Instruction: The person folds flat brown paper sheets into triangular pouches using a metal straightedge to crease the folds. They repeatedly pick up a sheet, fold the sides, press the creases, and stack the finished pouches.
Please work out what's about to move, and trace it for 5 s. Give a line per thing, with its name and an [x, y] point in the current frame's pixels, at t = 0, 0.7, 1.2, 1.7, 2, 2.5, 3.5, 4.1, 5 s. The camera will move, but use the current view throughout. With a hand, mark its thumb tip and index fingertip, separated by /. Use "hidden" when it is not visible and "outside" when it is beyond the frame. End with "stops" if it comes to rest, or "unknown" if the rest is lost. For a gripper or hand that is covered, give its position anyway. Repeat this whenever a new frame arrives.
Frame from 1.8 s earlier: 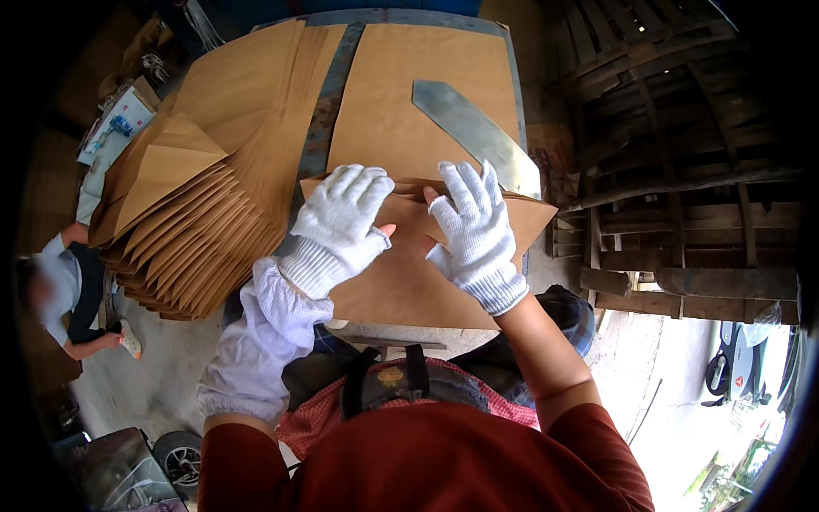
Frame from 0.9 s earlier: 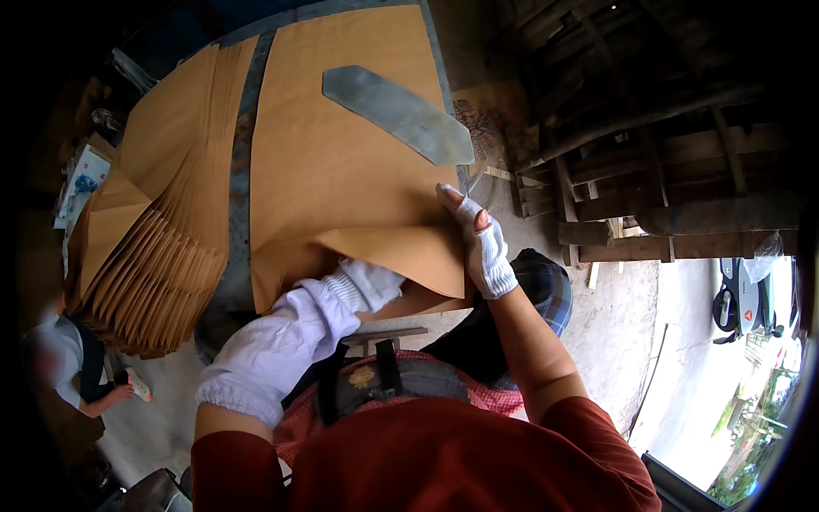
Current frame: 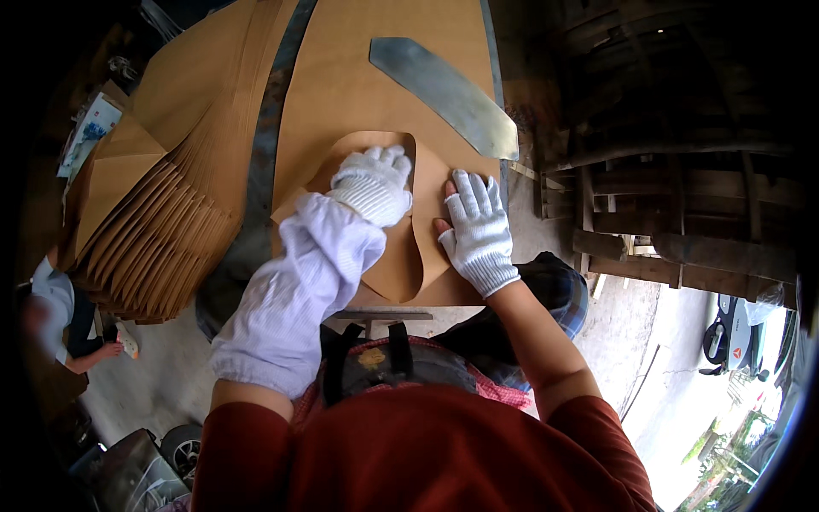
pointed metal straightedge: [447, 95] [447, 95] [435, 77] [370, 226] [374, 220] [369, 220] [380, 215] [377, 206] [383, 214]
left hand: [403, 198]/[395, 169] [327, 236]/[315, 188] [346, 251]/[338, 187] [346, 243]/[317, 199] [328, 265]/[316, 225] [329, 265]/[321, 230] [317, 265]/[322, 231] [338, 241]/[331, 219] [382, 252]/[393, 195]
right hand: [444, 227]/[459, 187] [404, 202]/[421, 157] [466, 123]/[498, 100] [456, 188]/[461, 182] [445, 188]/[452, 183] [437, 186]/[445, 183] [391, 243]/[394, 192] [446, 243]/[452, 229] [410, 250]/[409, 197]

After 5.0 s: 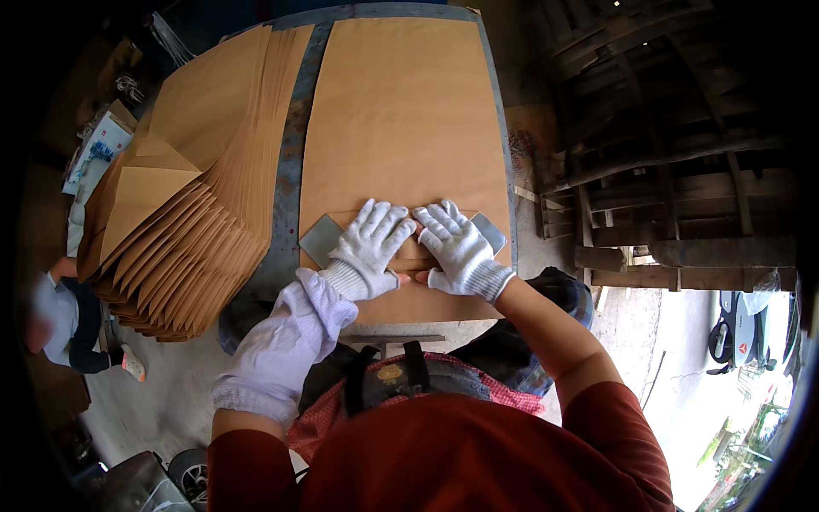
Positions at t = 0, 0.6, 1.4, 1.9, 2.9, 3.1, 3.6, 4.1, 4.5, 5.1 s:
pointed metal straightedge: [403, 238] [424, 172] [468, 134] stops
brown paper pouch sheet: [404, 151] [413, 142] [165, 91] [172, 159] [187, 129] stops
brown paper pouch sheet: hidden hidden [330, 174] [330, 174] [415, 177] [408, 174] [410, 137] [393, 136] stops
left hand: [402, 274]/[412, 220] [318, 236]/[309, 226] [77, 138]/[78, 139] [123, 246]/[114, 243] [325, 244]/[322, 215] [311, 246]/[316, 222] [310, 219]/[303, 230] [314, 214]/[307, 217] [314, 212]/[303, 215] [344, 241]/[328, 190]
right hand: [429, 271]/[426, 222] [484, 174]/[498, 162] [262, 109]/[260, 88] [248, 222]/[246, 202] [500, 238]/[513, 230] [506, 231]/[508, 219] [501, 221]/[503, 217] [507, 223]/[512, 209] [450, 222]/[457, 185] [461, 229]/[479, 180]

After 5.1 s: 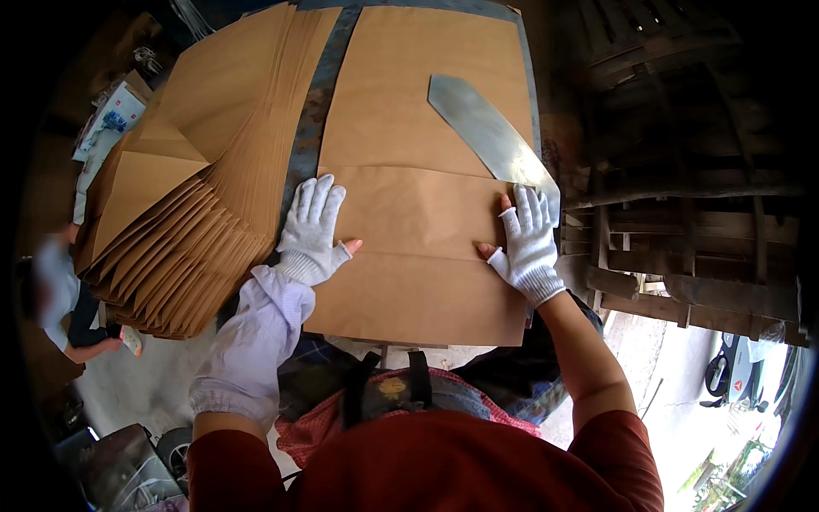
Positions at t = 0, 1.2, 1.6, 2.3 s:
brown paper pouch sheet: [425, 141] [435, 164] [447, 189] [451, 183]
left hand: [355, 245]/[342, 190] [381, 177]/[376, 144] [388, 300]/[386, 280] [431, 246]/[441, 212]
right hand: [480, 244]/[504, 195] [426, 294]/[425, 284] [575, 275]/[532, 242] [475, 265]/[490, 226]

